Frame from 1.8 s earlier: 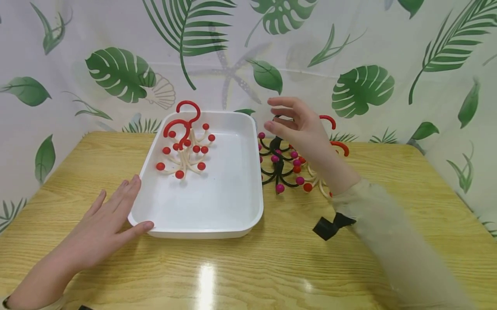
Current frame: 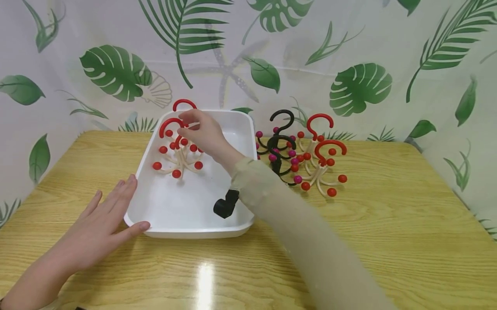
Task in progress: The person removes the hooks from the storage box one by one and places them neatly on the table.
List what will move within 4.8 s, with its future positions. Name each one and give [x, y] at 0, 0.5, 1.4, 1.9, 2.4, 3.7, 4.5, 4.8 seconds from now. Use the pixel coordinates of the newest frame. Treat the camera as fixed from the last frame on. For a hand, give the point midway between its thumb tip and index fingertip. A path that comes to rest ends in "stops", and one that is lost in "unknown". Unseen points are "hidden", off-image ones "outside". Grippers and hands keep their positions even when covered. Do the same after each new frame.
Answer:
red and cream multi-prong hook: [179, 153] [179, 152] [186, 149] [206, 158] [246, 169] [296, 184] [285, 192] [284, 193]
right hand: [192, 127] [192, 132] [203, 129] [227, 134] [270, 143] [311, 159] [303, 168] [302, 168]

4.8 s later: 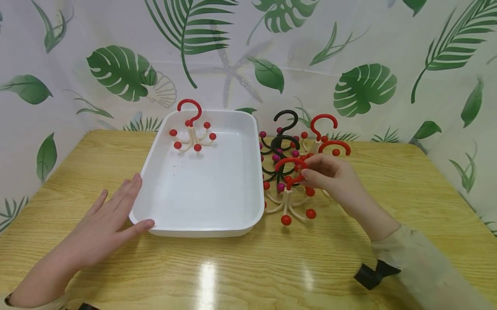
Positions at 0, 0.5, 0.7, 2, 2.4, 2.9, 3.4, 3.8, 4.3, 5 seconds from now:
right hand: [306, 168] [303, 170] [303, 171] [313, 165] [304, 155] [250, 134] [207, 121] [202, 111] [208, 112] [204, 117]

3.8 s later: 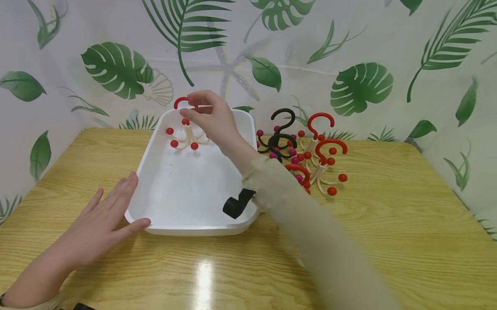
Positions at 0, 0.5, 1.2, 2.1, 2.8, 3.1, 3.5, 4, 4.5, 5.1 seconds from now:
red and cream multi-prong hook: [188, 128] [188, 128] [188, 128] [183, 143] [198, 166] [213, 174] [253, 192] [293, 201] [331, 198] [343, 191]
right hand: [199, 109] [205, 110] [201, 115] [195, 128] [215, 150] [236, 154] [279, 168] [324, 175] [362, 171] [369, 165]

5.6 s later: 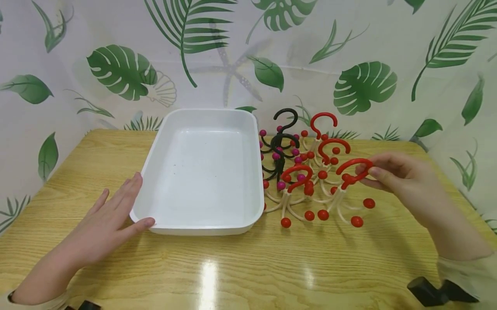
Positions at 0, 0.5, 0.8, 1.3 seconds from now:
red and cream multi-prong hook: [340, 193] [334, 198] stops
right hand: [363, 169] [354, 174] [352, 176] [354, 179]

